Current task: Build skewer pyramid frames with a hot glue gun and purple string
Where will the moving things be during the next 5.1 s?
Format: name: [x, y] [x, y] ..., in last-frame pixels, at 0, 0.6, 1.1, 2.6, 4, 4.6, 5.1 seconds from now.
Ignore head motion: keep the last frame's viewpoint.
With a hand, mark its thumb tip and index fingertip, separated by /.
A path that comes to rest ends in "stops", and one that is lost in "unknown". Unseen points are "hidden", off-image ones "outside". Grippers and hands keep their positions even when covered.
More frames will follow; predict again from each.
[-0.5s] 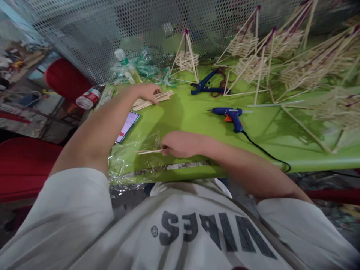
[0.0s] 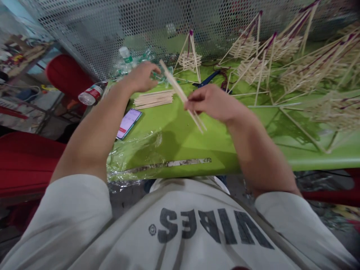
wooden skewer: hidden hidden hidden [180, 124] [166, 126] stops
wooden skewer: [183, 97] [185, 133] hidden hidden [167, 162] [179, 145] [182, 144]
left hand: [167, 83]/[161, 75] [145, 98]/[145, 100] [148, 102]/[150, 105] [174, 113]/[172, 111] [167, 118]/[166, 109] [143, 167]/[140, 147] [165, 142]/[168, 136]
right hand: [182, 108]/[185, 112] [192, 134]/[190, 135] [180, 105]/[182, 105] unknown

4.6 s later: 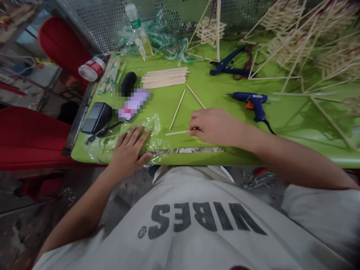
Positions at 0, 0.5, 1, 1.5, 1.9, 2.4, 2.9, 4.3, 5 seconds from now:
wooden skewer: [178, 109] [176, 107] [177, 104] [179, 104] [180, 102] [179, 103] [178, 102] [181, 102] [184, 103]
wooden skewer: [199, 100] [197, 101] [198, 97] [199, 92] [200, 96] [202, 100] [200, 102] [205, 101] [207, 101]
wooden skewer: [190, 131] [194, 131] [192, 129] [191, 125] [192, 124] [195, 124] stops
left hand: [150, 152]/[147, 131] [176, 127]/[178, 121] [167, 129]/[169, 130] [165, 125]/[170, 128] [170, 124]/[173, 124] [160, 128]/[164, 123] [168, 121]/[171, 125] stops
right hand: [190, 131]/[193, 134] [199, 135]/[194, 127] [213, 128]/[205, 124] [219, 123]/[207, 125] [215, 124]/[208, 126] [219, 122]/[212, 120] [227, 119]/[211, 122] [225, 120]/[218, 123] [224, 120]/[216, 121]

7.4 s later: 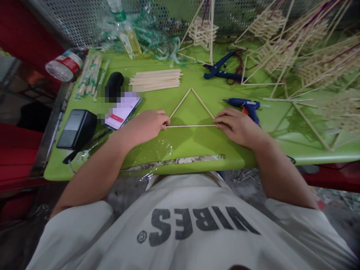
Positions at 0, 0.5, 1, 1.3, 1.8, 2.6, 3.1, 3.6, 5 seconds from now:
blue hot glue gun: [247, 104] [247, 104] [247, 104] [247, 104] [247, 104] [247, 104] [247, 104] [246, 107] [252, 116]
left hand: [164, 125]/[167, 128] [163, 125]/[165, 130] [163, 125]/[165, 130] [164, 125]/[167, 126] [165, 126]/[168, 123] [164, 126]/[170, 121] [160, 129]/[165, 119] [161, 124]/[159, 125] [163, 133]/[168, 128]
right hand: [217, 125]/[211, 125] [221, 125]/[213, 128] [221, 126]/[214, 129] [224, 121]/[213, 117] [220, 122]/[207, 121] [222, 124]/[207, 121] [253, 106]/[250, 102] [250, 119]/[255, 121] [242, 124]/[243, 129]

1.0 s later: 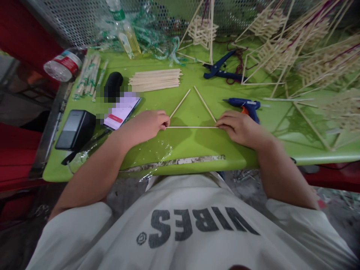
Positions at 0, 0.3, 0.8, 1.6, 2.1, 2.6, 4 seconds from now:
blue hot glue gun: [247, 104] [247, 104] [247, 104] [247, 104] [247, 104] [247, 107] [252, 116]
left hand: [162, 126]/[164, 130] [163, 125]/[166, 127] [164, 126]/[168, 123] [164, 126]/[170, 121] [160, 130]/[165, 120] [160, 124]/[159, 125] [163, 134]/[168, 129]
right hand: [221, 126]/[214, 129] [224, 122]/[213, 118] [220, 122]/[207, 122] [222, 124]/[207, 121] [253, 106]/[250, 102] [250, 119]/[255, 121] [242, 125]/[243, 129]

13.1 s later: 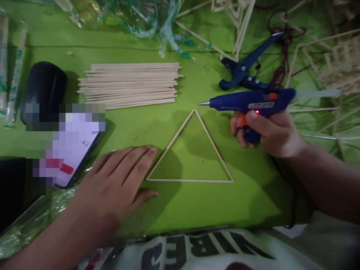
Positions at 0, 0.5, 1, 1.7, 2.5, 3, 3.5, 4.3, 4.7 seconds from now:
blue hot glue gun: [256, 104] [253, 105] [248, 106] stops
left hand: [152, 183]/[158, 146] [151, 182]/[159, 148] [151, 184]/[161, 150] [152, 182]/[157, 153] [153, 186]/[161, 152] stops
right hand: [242, 113]/[238, 128] [239, 115]/[234, 123] [234, 118]/[235, 130] [236, 118]/[235, 128] [233, 120]/[230, 126] [231, 118]/[233, 127] [230, 116]/[235, 129] stops

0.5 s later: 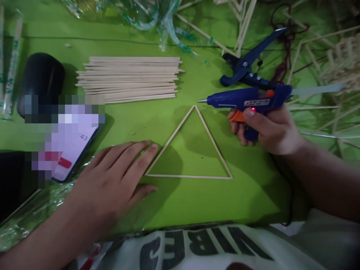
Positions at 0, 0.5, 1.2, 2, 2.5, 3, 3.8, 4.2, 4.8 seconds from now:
right hand: [239, 110]/[233, 120] [234, 114]/[235, 126] [236, 113]/[235, 125] [233, 115]/[230, 122] [231, 113]/[233, 124] stops

